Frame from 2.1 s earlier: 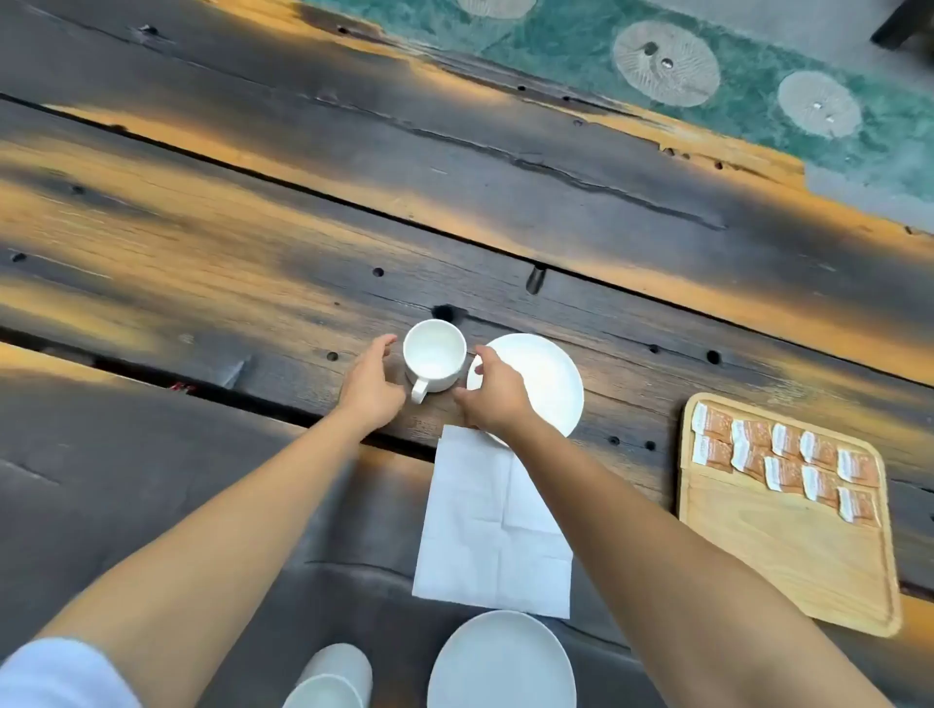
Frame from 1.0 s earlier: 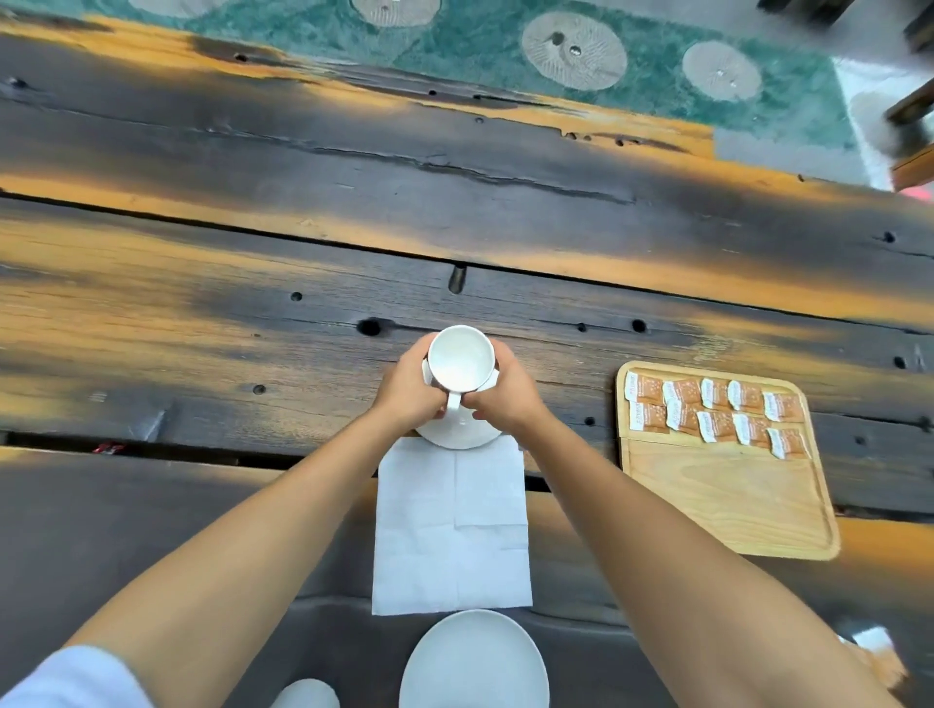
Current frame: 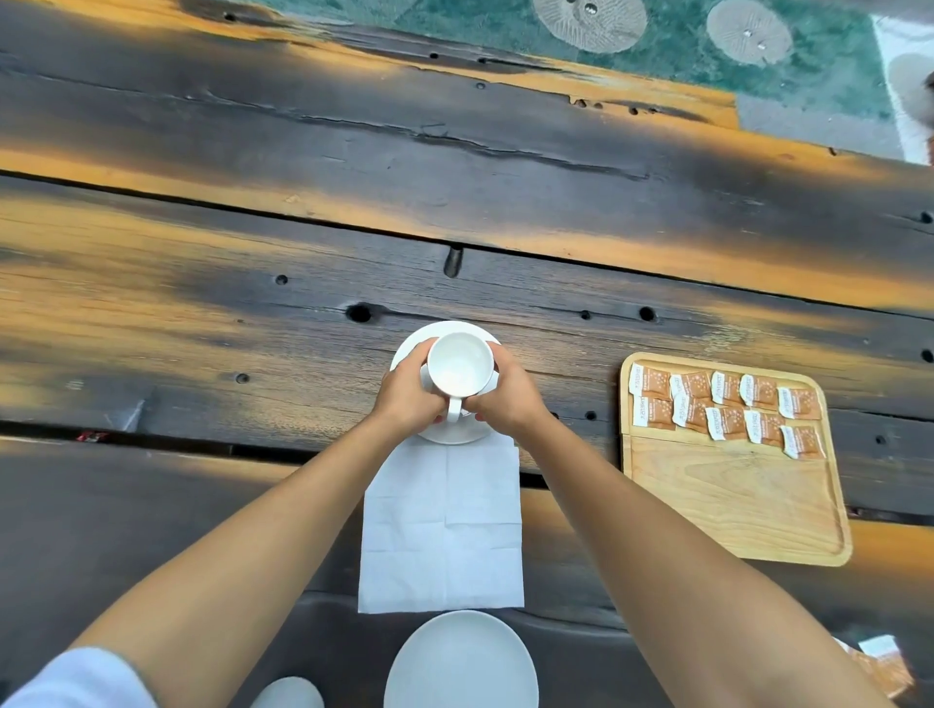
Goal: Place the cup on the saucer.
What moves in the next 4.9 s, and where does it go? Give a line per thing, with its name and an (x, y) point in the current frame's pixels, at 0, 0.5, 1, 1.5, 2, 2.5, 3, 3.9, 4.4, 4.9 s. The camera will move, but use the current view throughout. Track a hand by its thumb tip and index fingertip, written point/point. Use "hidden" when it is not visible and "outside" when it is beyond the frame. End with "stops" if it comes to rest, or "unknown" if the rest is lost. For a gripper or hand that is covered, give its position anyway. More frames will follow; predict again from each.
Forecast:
white ceramic cup: (287, 695) (287, 695) (287, 695) (287, 695) (287, 695) (287, 695) (287, 695) (376, 689) (465, 695) outside
left hand: (442, 400)/(452, 343) (446, 399)/(432, 339) (441, 430)/(435, 380) (448, 510)/(450, 457) outside/(339, 681) outside outside outside/(353, 677) outside/(453, 683) outside
right hand: (467, 403)/(470, 349) (463, 405)/(479, 341) (491, 439)/(509, 363) (523, 540)/(534, 457) outside/(408, 623) outside outside/(332, 691) outside outside/(475, 693) outside/(481, 691)

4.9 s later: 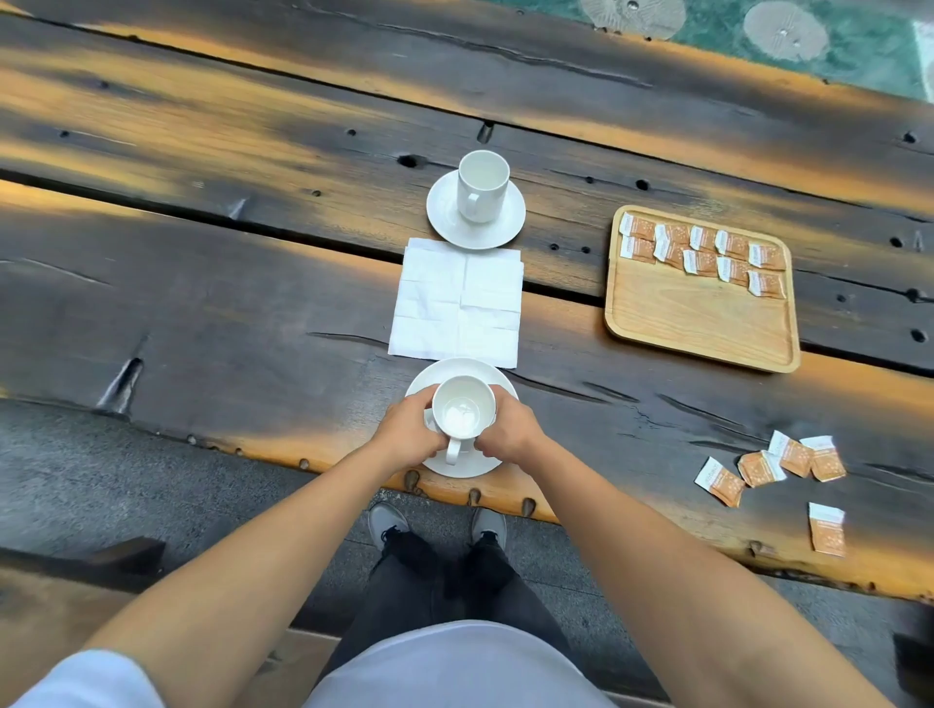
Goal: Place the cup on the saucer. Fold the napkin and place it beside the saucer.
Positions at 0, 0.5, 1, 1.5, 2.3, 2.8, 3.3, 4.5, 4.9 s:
left hand: (448, 441)/(458, 392) (446, 443)/(457, 394) (449, 444)/(443, 396) (431, 373)/(444, 352) (447, 251)/(456, 248) (448, 201)/(447, 164) (464, 198)/(466, 164) (420, 267)/(423, 254) (422, 262)/(425, 263)
right hand: (480, 435)/(477, 392) (480, 438)/(476, 394) (483, 439)/(479, 388) (512, 369)/(506, 348) (510, 260)/(508, 249) (499, 213)/(515, 181) (489, 206)/(496, 172) (514, 282)/(511, 273) (514, 283)/(508, 275)

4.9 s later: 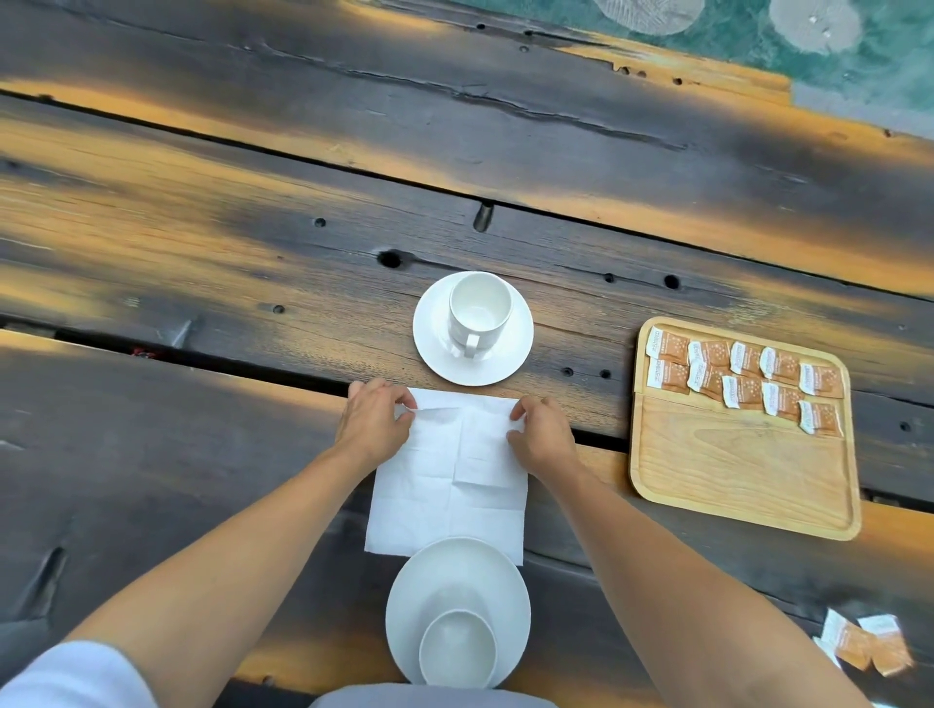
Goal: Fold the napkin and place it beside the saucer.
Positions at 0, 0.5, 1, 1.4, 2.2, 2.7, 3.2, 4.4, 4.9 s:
white paper napkin: (451, 473) (453, 474) (478, 460) (483, 456) (471, 484) (472, 460) (466, 470) (471, 461) (478, 461)
left hand: (408, 410)/(412, 409) (463, 416)/(464, 414) (420, 455)/(420, 458) (435, 412)/(435, 414) (435, 410)/(437, 416) (425, 423)/(437, 427) (379, 479)/(421, 465) (416, 434)/(433, 422) (412, 471)/(426, 480)
right hand: (520, 432)/(513, 419) (472, 422)/(471, 404) (529, 409)/(531, 417) (537, 430)/(539, 417) (554, 446)/(544, 431) (551, 436)/(533, 434) (551, 474)/(518, 470) (541, 457)/(529, 456) (570, 467)/(549, 454)

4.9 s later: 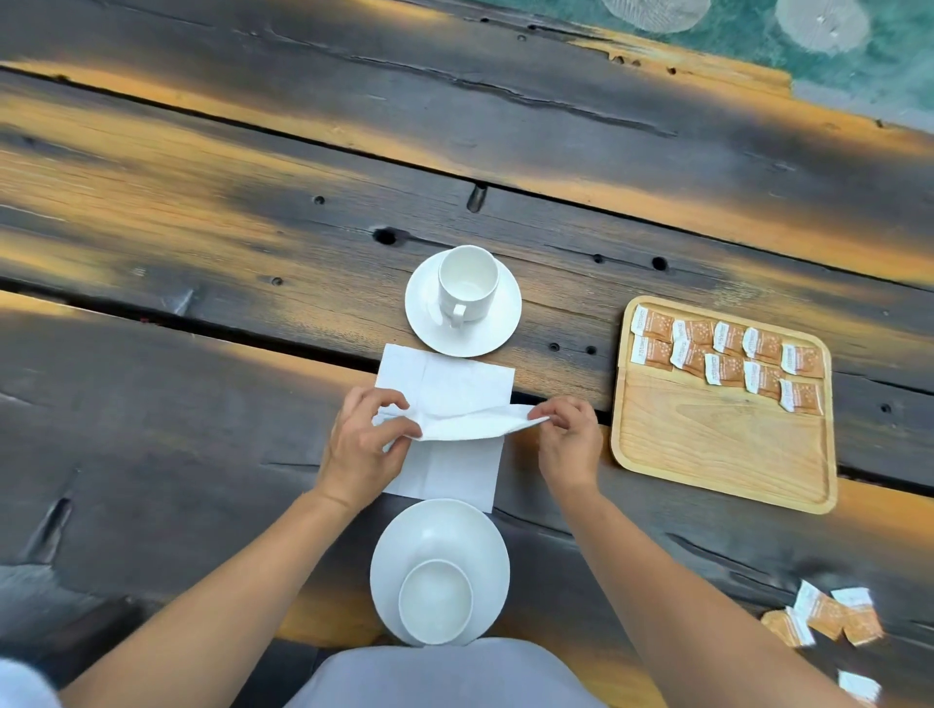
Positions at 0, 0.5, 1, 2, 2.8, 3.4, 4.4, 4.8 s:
white paper napkin: (461, 422) (465, 418) (461, 425) (429, 425) (429, 439) (447, 420) (545, 360) (557, 337)
left hand: (397, 430)/(410, 437) (397, 429)/(412, 435) (425, 469)/(429, 435) (387, 461)/(396, 445) (405, 450)/(394, 440) (430, 406)/(404, 399) (524, 364)/(515, 360) (531, 344)/(522, 347)
right hand: (551, 433)/(529, 418) (546, 435)/(532, 416) (522, 431)/(511, 422) (409, 473)/(408, 453) (457, 436)/(466, 424) (461, 428)/(462, 422) (570, 375)/(567, 365) (583, 349)/(580, 339)

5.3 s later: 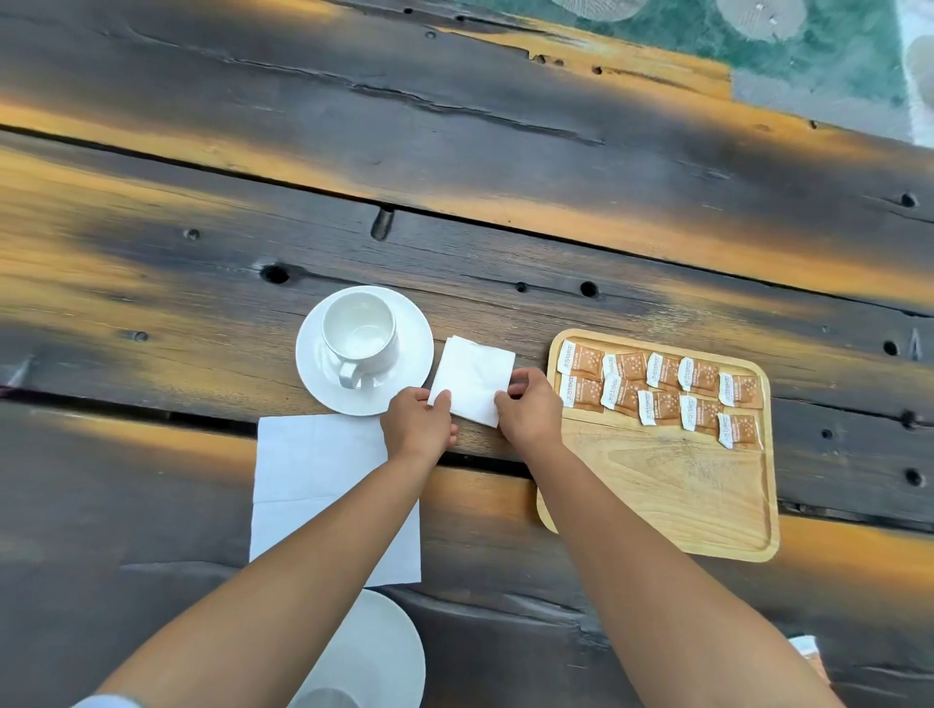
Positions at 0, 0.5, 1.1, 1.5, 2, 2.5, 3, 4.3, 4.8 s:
white paper napkin: (321, 479) (321, 479) (321, 479) (339, 501) (331, 533) (330, 550) (339, 540) (353, 545) (319, 540)
left hand: (441, 389)/(430, 393) (316, 480)/(314, 471) (248, 490)/(241, 480) (285, 480)/(266, 467) (269, 478)/(291, 464) (216, 537)/(265, 513) (283, 509)/(286, 478) (355, 539)/(346, 523) (301, 516)/(304, 510)
right hand: (503, 393)/(509, 379) (456, 482)/(453, 466) (403, 473)/(406, 454) (406, 475)/(401, 455) (421, 504)/(395, 508) (438, 561)/(396, 567) (407, 526)/(405, 495) (355, 519)/(351, 511) (371, 499)/(372, 500)

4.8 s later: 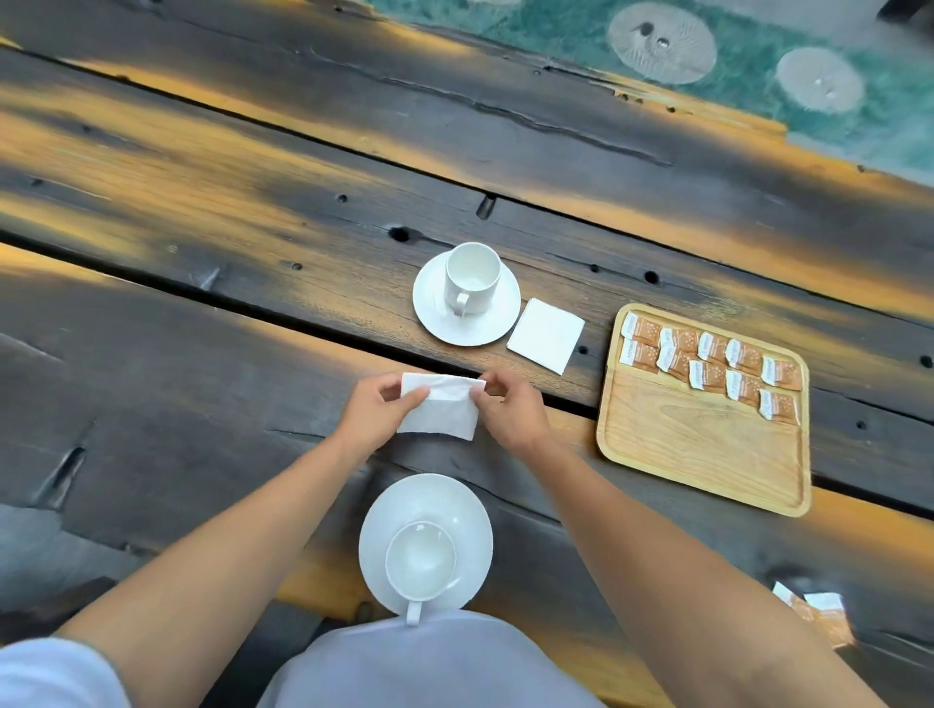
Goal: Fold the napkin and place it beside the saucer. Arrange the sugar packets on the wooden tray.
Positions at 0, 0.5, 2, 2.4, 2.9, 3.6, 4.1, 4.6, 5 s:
white paper napkin: (439, 404) (430, 488) (312, 531) stops
left hand: (425, 389)/(426, 386) (406, 473)/(413, 468) (275, 527)/(285, 527) (280, 518)/(286, 524) (268, 536)/(268, 527) (391, 698)/(385, 704) outside (665, 639)/(672, 647) (672, 599)/(680, 610)
right hand: (474, 390)/(475, 391) (470, 503)/(476, 497) (328, 571)/(330, 560) (328, 572)/(328, 563) (343, 574)/(335, 568) outside outside (730, 673)/(737, 641) (720, 634)/(729, 632)

